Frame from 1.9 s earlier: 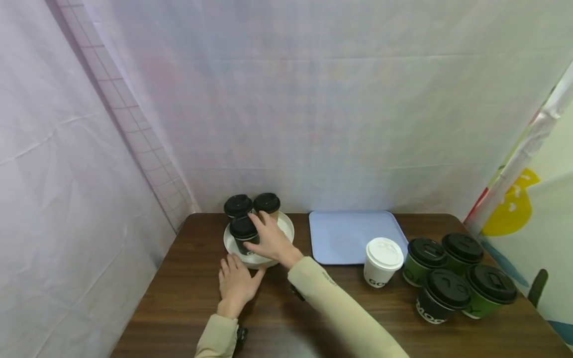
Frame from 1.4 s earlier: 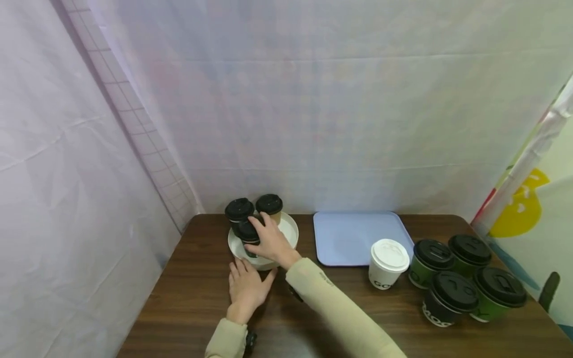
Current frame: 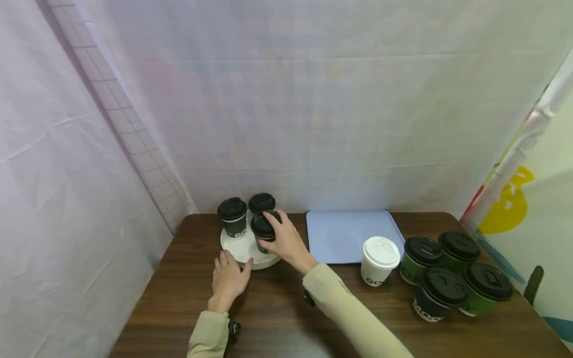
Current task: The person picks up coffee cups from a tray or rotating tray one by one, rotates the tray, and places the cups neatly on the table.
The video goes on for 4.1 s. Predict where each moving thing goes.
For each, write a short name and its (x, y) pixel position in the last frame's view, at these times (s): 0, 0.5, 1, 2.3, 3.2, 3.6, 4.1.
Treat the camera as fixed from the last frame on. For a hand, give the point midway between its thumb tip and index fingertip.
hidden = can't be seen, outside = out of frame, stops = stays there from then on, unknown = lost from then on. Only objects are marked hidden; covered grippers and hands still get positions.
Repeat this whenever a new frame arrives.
black coffee cup with black lid: (265, 233) (273, 232) (286, 238) (333, 272) (381, 296) (388, 295) (390, 295)
right hand: (259, 225) (266, 225) (279, 232) (326, 264) (373, 288) (381, 288) (383, 287)

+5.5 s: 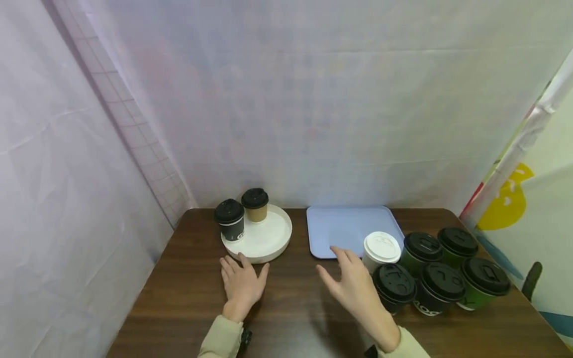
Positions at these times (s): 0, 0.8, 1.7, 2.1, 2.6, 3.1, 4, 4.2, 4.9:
black coffee cup with black lid: (231, 220) (230, 221) (236, 232) (240, 236) (245, 236) (252, 236) (275, 223) (284, 224) (304, 239)
brown coffee cup with black lid: (255, 205) (255, 205) (240, 207) (237, 210) (233, 216) (232, 222) stops
left hand: (250, 258) (235, 249) (257, 261) (265, 262) (276, 261) (280, 269) (277, 265) (266, 268) (235, 258)
right hand: (321, 256) (269, 230) (257, 224) (246, 225) (240, 227) (242, 229) (267, 214) (276, 214) (296, 226)

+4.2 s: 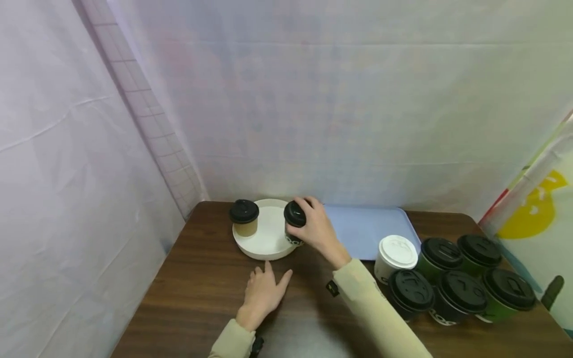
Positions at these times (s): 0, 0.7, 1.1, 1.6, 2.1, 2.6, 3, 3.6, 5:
black coffee cup with black lid: (296, 223) (317, 239) (329, 251) (340, 256) (347, 259) (351, 259) stops
left hand: (276, 265) (245, 254) stops
right hand: (288, 211) (309, 225) (321, 235) (330, 243) (337, 243) (342, 246) (342, 245) (339, 244) (276, 228)

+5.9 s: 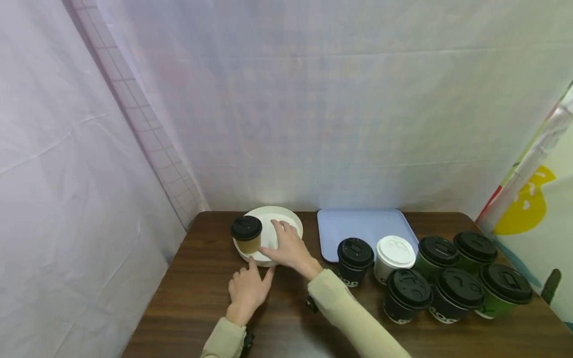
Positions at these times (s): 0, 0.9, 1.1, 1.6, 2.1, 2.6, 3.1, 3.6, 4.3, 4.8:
brown coffee cup with black lid: (247, 234) (250, 239) (251, 239) (259, 233) (271, 236) (284, 250) (298, 268) (325, 291) (349, 298) (354, 296)
left hand: (260, 262) (275, 265) (273, 265) (264, 265) stops
right hand: (264, 233) (245, 231) (246, 230) (255, 226) (268, 229) (279, 241) (293, 261) (321, 284) (344, 291) (347, 291)

